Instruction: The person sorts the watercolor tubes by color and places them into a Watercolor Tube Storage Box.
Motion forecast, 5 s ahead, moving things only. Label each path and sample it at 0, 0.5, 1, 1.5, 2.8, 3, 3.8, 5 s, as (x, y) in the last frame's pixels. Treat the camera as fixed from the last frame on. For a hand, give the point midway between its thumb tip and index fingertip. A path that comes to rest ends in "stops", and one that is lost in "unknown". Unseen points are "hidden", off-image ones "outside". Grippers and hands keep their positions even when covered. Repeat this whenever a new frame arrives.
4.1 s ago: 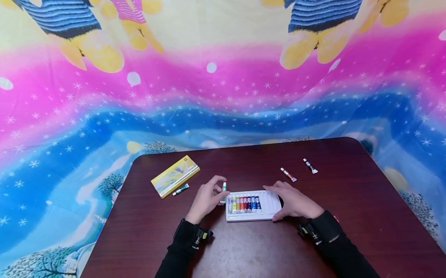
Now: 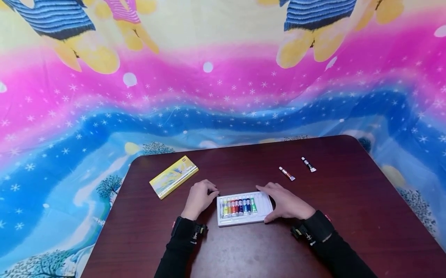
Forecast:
dark green paint tube: hidden (216, 189) (219, 183) (253, 198) (254, 201) stops
left hand: (219, 193) (217, 189) (222, 183) (256, 198) (258, 197) (256, 198) (257, 202) (231, 209)

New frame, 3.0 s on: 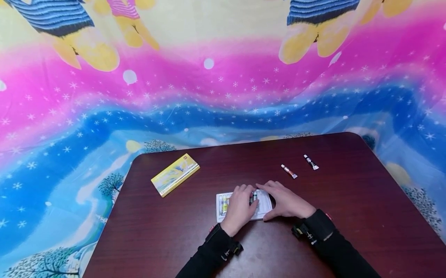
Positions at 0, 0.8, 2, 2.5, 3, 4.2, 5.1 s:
brown paint tube: (289, 171) (289, 171) (289, 171) (289, 172) (288, 173) (283, 187) (264, 191)
left hand: (257, 197) (259, 200) (233, 208) stops
right hand: (260, 202) (260, 202) (260, 203) (277, 178) (287, 177) (281, 185) (263, 190)

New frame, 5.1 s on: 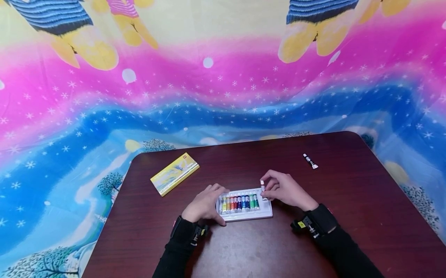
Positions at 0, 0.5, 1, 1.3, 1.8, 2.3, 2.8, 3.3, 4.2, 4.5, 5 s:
brown paint tube: (263, 190) (259, 199) stops
black paint tube: (310, 161) (310, 161) (310, 161) (310, 161) (310, 161) (310, 161) (309, 161) (308, 174) (298, 178) (277, 181) (263, 191)
right hand: (262, 189) (257, 196) (258, 198) (260, 199) (262, 203) (261, 201) (301, 170) (306, 173) (296, 178) (276, 183) (261, 192)

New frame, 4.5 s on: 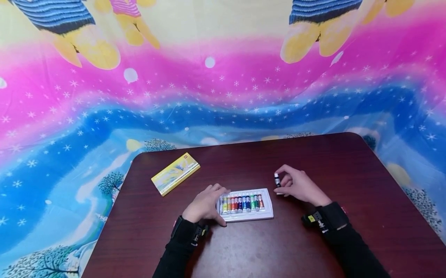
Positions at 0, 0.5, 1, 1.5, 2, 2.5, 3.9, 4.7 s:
light green paint tube: (252, 202) (252, 202) (252, 202) (252, 202) (252, 202) (252, 202) (264, 212) (258, 236)
dark green paint tube: (256, 202) (256, 202) (256, 202) (256, 202) (256, 202) (256, 202) (268, 214) (259, 241)
brown paint tube: (261, 201) (261, 201) (261, 201) (261, 201) (261, 201) (261, 201) (272, 215) (260, 246)
black paint tube: (278, 182) (264, 192) (264, 199) (265, 201) (264, 201) (265, 201) (276, 217) (262, 252)
white paint tube tray: (245, 205) (245, 205) (245, 205) (245, 205) (245, 205) (245, 205) (254, 213) (256, 228)
left hand: (230, 208) (230, 207) (229, 208) (230, 208) (229, 208) (229, 208) (235, 205) (242, 205)
right hand: (277, 184) (262, 193) (262, 200) (264, 201) (264, 202) (263, 202) (274, 219) (277, 254)

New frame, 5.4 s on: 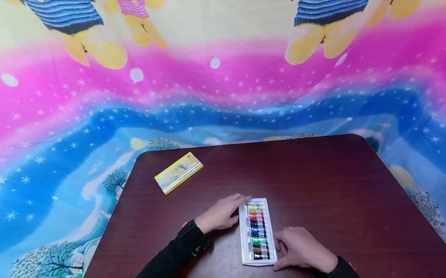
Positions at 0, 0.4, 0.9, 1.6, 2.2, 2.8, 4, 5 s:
yellow watercolor box: (178, 173) (178, 173) (178, 173) (179, 173) (190, 170) (234, 171) (250, 173) (250, 178)
left hand: (247, 207) (248, 208) (246, 207) (188, 167) (197, 170) (237, 176) (241, 187) (243, 206)
right hand: (277, 262) (279, 262) (280, 264) (278, 257) (275, 206) (251, 171) (264, 187) (265, 205)

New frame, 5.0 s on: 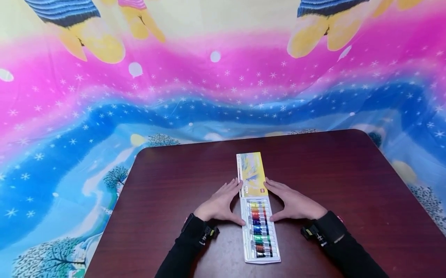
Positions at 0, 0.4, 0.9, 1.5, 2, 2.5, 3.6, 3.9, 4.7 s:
light green paint tube: (262, 238) (262, 238) (262, 238) (262, 239) (265, 234) (273, 217) (288, 199) (287, 202) (292, 199)
dark green paint tube: (263, 243) (263, 243) (263, 243) (262, 243) (267, 238) (276, 220) (292, 200) (292, 202) (296, 199)
brown paint tube: (263, 249) (263, 249) (264, 248) (263, 249) (269, 243) (280, 223) hidden hidden hidden
black paint tube: (264, 255) (264, 255) (264, 254) (264, 255) (271, 248) (285, 227) hidden hidden hidden
white paint tube tray: (260, 229) (260, 229) (260, 229) (259, 229) (260, 226) (265, 216) (278, 200) (278, 205) (283, 201)
yellow watercolor box: (252, 175) (252, 174) (252, 174) (252, 174) (249, 173) (244, 175) (239, 184) (238, 190) (237, 197)
left hand: (244, 202) (246, 202) (246, 203) (245, 202) (244, 200) (240, 198) (233, 187) (229, 188) (226, 195)
right hand: (266, 201) (267, 201) (266, 203) (261, 234) (264, 232) (272, 219) (288, 200) (286, 203) (292, 200)

